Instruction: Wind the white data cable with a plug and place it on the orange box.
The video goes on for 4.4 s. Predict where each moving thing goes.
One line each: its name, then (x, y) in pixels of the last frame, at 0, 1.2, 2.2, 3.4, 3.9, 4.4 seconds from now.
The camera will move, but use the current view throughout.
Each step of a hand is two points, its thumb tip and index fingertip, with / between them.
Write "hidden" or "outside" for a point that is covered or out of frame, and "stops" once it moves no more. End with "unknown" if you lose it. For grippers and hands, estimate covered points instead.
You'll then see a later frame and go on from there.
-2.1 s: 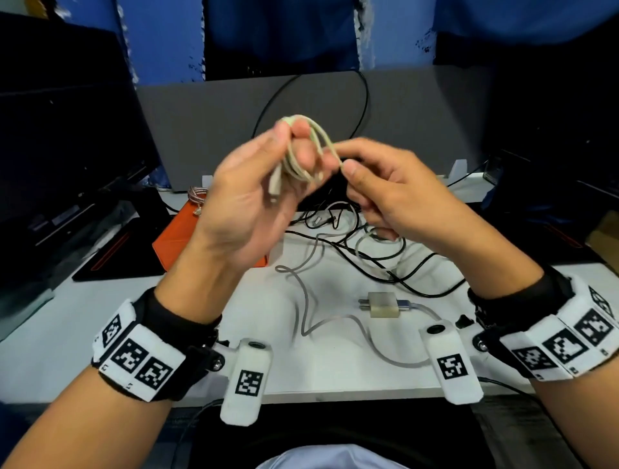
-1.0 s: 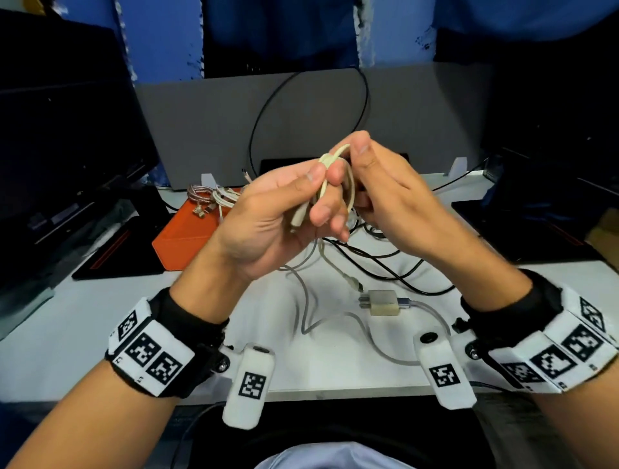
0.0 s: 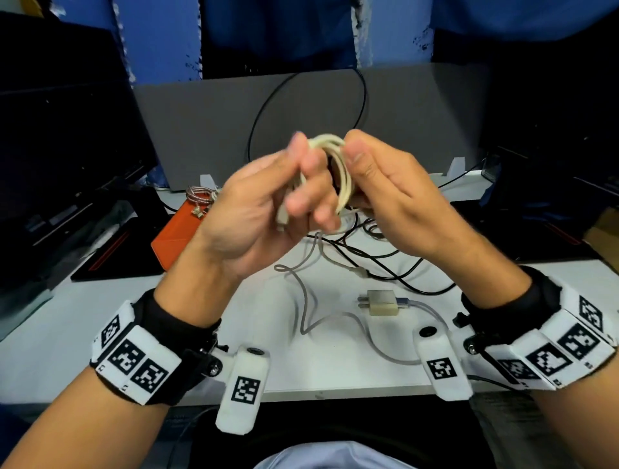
white USB data cable: (331, 169) (329, 173) (308, 165) (327, 151) (342, 151) (336, 221)
left hand: (306, 138)/(320, 170) (307, 153)/(328, 181) (323, 179)/(312, 195) (299, 142)/(321, 156) (322, 155)/(351, 175) (338, 195)/(327, 221)
right hand: (344, 142)/(342, 183) (343, 135)/(315, 153) (317, 218)/(342, 229) (343, 135)/(337, 175) (356, 133)/(362, 171) (329, 188)/(351, 204)

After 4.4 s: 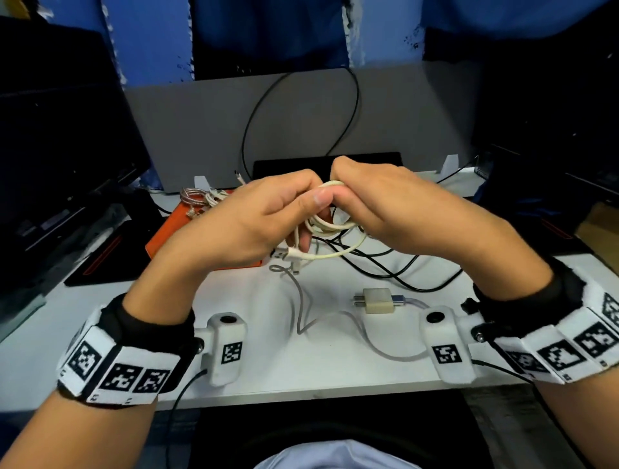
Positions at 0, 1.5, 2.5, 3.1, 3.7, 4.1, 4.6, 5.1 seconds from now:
white USB data cable: (329, 220) (329, 171) (323, 194) (320, 163) (335, 168) (322, 161) (317, 154) (287, 141)
left hand: (330, 195)/(321, 220) (295, 152)/(302, 150) (319, 168)/(332, 180) (311, 148)/(326, 157) (322, 152)/(346, 160) (309, 143)/(334, 163) (307, 149)/(313, 155) (278, 128)/(289, 146)
right hand: (322, 187)/(344, 203) (331, 150)/(351, 168) (321, 157)/(333, 194) (352, 145)/(352, 161) (378, 99)/(369, 132) (346, 131)/(337, 154) (320, 137)/(306, 181) (324, 176)/(307, 198)

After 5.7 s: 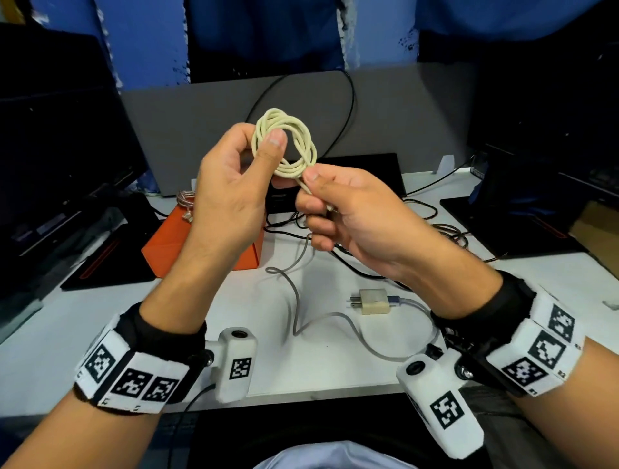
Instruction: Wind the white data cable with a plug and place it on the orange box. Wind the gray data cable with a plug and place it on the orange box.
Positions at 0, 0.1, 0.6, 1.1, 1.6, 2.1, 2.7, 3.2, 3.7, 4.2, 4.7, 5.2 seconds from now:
white USB data cable: (285, 144) (281, 149) (258, 188) (267, 184) (279, 171) (204, 178) (178, 231) (182, 230) (177, 231) (165, 233) stops
gray data cable with charger plug: (332, 313) (332, 313) (332, 313) (332, 313) (332, 313) (332, 313) (332, 313) (314, 325) (315, 265) (336, 188) (344, 193) (335, 163)
left hand: (277, 133)/(286, 148) (274, 137)/(278, 146) (259, 120)/(269, 167) (272, 134)/(285, 155) (271, 165)/(280, 142) (196, 178)/(197, 162) (167, 221)/(174, 218) (169, 221)/(171, 224) (289, 195)/(294, 196) (315, 185)/(308, 168) (356, 265)/(358, 264) (292, 169)/(307, 190)
right hand: (305, 173)/(279, 194) (303, 174)/(278, 199) (271, 213)/(261, 248) (281, 208)/(274, 244) (301, 197)/(297, 222) (305, 214)/(311, 240) (327, 289)/(321, 275) (312, 322)/(298, 310) (309, 220)/(319, 232) (360, 131)/(365, 149) (389, 106)/(380, 122) (358, 152)/(394, 205)

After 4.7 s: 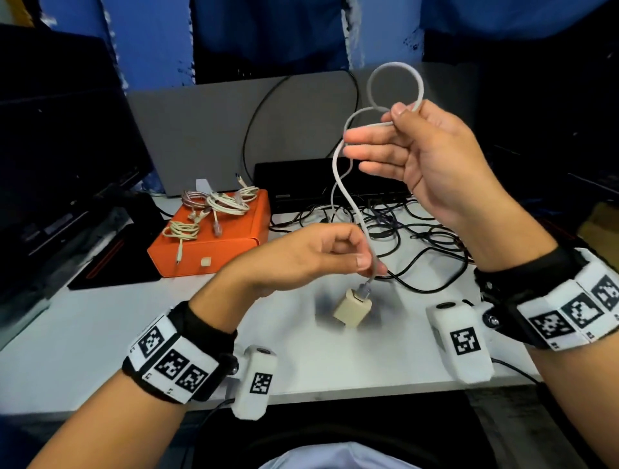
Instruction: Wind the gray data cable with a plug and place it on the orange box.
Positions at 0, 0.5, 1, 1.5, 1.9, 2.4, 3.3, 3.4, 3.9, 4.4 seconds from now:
gray data cable with charger plug: (350, 193) (341, 164) (316, 150) (303, 216) (312, 198) (319, 195) (304, 198) (298, 194) (307, 193) (277, 174)
left hand: (362, 266)/(364, 265) (298, 169)/(313, 190) (280, 138)/(291, 171) (300, 157)/(319, 140) (309, 168)/(337, 188) (303, 158)/(338, 186) (312, 187)/(347, 195) (300, 162)/(345, 180) (298, 161)/(339, 164) (258, 127)/(301, 117)
right hand: (396, 107)/(387, 122) (365, 153)/(401, 206) (335, 179)/(317, 186) (315, 238)/(332, 249) (331, 162)/(323, 178) (341, 130)/(342, 173) (346, 149)/(337, 143) (344, 144)/(326, 144) (353, 127)/(338, 154) (328, 188)/(299, 177)

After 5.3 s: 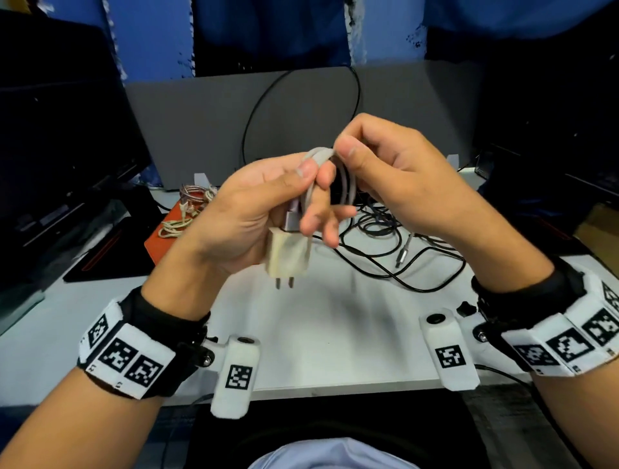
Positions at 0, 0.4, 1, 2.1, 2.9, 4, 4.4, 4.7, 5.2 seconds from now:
gray data cable with charger plug: (308, 198) (322, 204) (271, 159) (314, 187) (322, 193) (320, 156) (327, 157) (320, 165) (333, 177)
left hand: (313, 170)/(330, 191) (322, 164)/(340, 190) (255, 118)/(283, 106) (301, 148)/(312, 174) (310, 149)/(318, 193) (295, 150)/(296, 135) (323, 154)/(316, 138) (326, 169)/(296, 126) (327, 166)/(323, 211)
right hand: (334, 140)/(334, 168) (341, 136)/(350, 174) (311, 209)/(296, 222) (348, 132)/(310, 127) (331, 152)/(346, 187) (347, 128)/(357, 169) (352, 126)/(351, 167) (344, 133)/(333, 164) (347, 132)/(348, 169)

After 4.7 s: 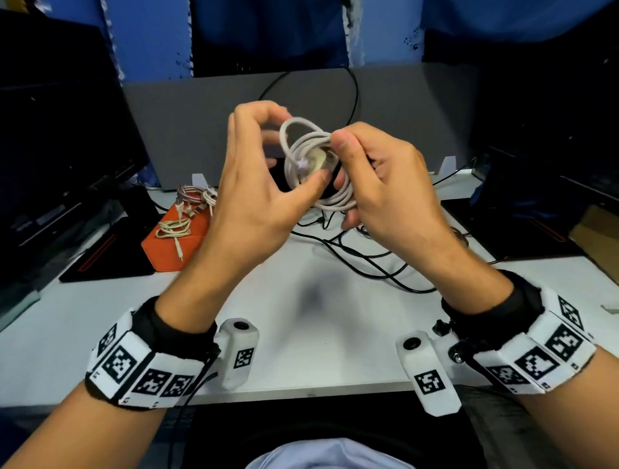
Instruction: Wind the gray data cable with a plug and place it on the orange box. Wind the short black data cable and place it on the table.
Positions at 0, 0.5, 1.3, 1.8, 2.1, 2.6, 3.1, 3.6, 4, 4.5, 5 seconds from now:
gray data cable with charger plug: (317, 166) (330, 178) (329, 166) (311, 154) (294, 142) (299, 160) (282, 181) (284, 188) (289, 172) (224, 179) (219, 202)
left hand: (323, 170)/(293, 128) (324, 167)/(320, 212) (313, 158)/(321, 176) (298, 147)/(297, 165) (275, 129)/(284, 155) (282, 152)/(297, 163) (276, 146)/(279, 129) (265, 139)/(281, 143) (265, 161)/(273, 152) (206, 174)/(206, 167) (204, 199)/(192, 186)
right hand: (341, 134)/(331, 165) (344, 134)/(345, 170) (342, 144)/(332, 139) (327, 169)/(315, 164) (338, 158)/(317, 178) (336, 149)/(303, 165) (311, 176)/(286, 200) (303, 185)/(288, 214) (312, 176)/(293, 190) (299, 212)/(289, 206) (313, 251)/(313, 252)

